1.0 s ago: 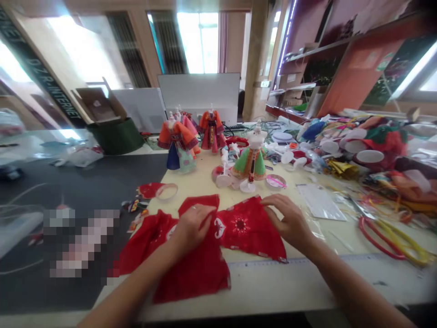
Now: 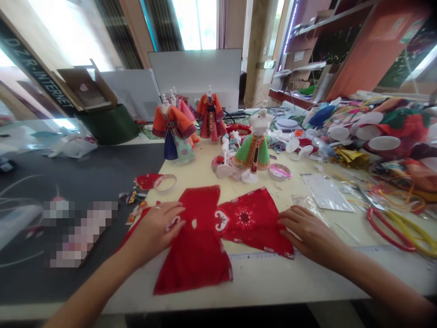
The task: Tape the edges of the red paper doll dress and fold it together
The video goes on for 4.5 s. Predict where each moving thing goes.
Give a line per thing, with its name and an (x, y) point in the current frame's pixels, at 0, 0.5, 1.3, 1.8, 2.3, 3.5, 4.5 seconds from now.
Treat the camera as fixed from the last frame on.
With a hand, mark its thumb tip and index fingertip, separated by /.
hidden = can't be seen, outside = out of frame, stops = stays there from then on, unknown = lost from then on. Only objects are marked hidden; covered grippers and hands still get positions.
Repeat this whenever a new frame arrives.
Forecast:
left hand: (183, 221)/(187, 211) (149, 221)/(152, 210) (140, 217)/(140, 205) (134, 213)/(130, 202) (160, 214)/(161, 201) (185, 191)/(186, 191) (237, 216)/(239, 212)
right hand: (281, 228)/(275, 229) (264, 229)/(257, 230) (264, 229)/(257, 227) (265, 229)/(257, 227) (265, 227)/(257, 226) (265, 227)/(257, 226) (270, 221)/(262, 222)

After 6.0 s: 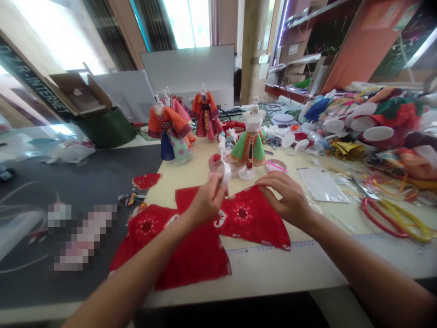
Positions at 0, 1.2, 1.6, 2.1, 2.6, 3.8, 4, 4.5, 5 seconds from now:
roll of white tape: (223, 175) (228, 191) (225, 192) (220, 193) (221, 194) (267, 227) stops
left hand: (226, 187)/(228, 183) (236, 205)/(238, 189) (234, 204)/(237, 199) (229, 202)/(232, 199) (234, 206)/(234, 201) (279, 251)/(282, 252) stops
right hand: (263, 190)/(256, 188) (249, 194)/(248, 199) (252, 195)/(248, 198) (291, 168)/(287, 168) (274, 196)/(269, 198) (301, 249)/(292, 249) (299, 249)/(292, 248) (301, 254)/(292, 252) (305, 254)/(300, 255)

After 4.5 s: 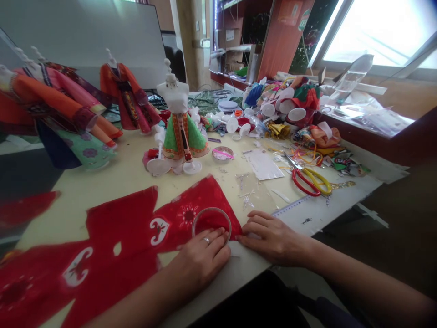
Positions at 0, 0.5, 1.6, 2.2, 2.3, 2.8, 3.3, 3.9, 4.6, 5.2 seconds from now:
right hand: (249, 242)/(241, 243) (252, 242)/(248, 244) (247, 251)/(236, 239) (256, 249)/(246, 240) (258, 248)/(247, 240) (249, 270)/(237, 236) (255, 268)/(241, 235) (249, 272)/(235, 237) (253, 263)/(241, 241) (258, 257)/(246, 243)

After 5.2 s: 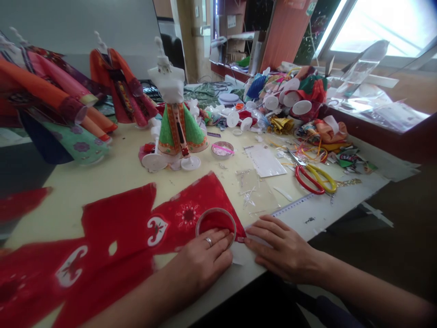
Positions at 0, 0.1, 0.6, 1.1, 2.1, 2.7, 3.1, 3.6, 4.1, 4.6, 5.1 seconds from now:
right hand: (258, 258)/(246, 243) (259, 258)/(247, 244) (255, 249)/(249, 251) (261, 239)/(258, 244) (223, 165)/(225, 164) (231, 169)/(224, 171) (245, 238)/(239, 241) (240, 234)/(237, 240) stops

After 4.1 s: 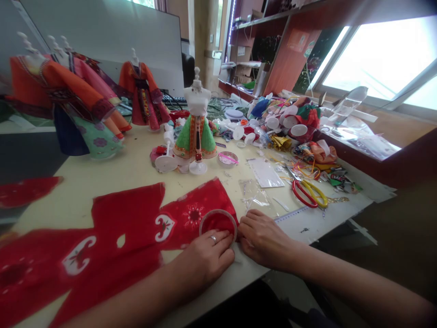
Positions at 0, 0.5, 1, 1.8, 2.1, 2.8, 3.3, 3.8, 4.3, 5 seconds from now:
right hand: (242, 235)/(242, 240) (247, 234)/(245, 240) (243, 236)/(243, 241) (247, 238)/(243, 242) (249, 234)/(247, 241) (250, 229)/(249, 235) (245, 239)/(242, 244) (250, 238)/(249, 243) (247, 242)/(244, 246) (246, 244)/(244, 247)

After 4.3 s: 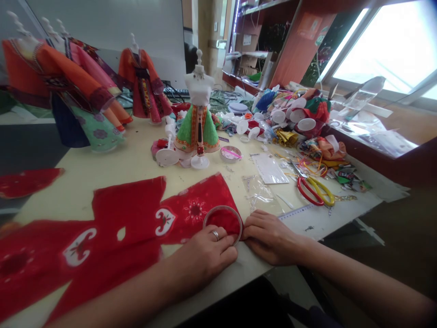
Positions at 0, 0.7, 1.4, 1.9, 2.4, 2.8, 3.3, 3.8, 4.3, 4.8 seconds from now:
right hand: (249, 239)/(246, 242) (248, 240)/(246, 243) (265, 235)/(265, 240) (259, 242)/(256, 242) (263, 231)/(263, 239) (265, 218)/(265, 226) (227, 163)/(229, 163) (226, 166)/(228, 165) (226, 177)/(224, 174) (213, 188)/(219, 177)

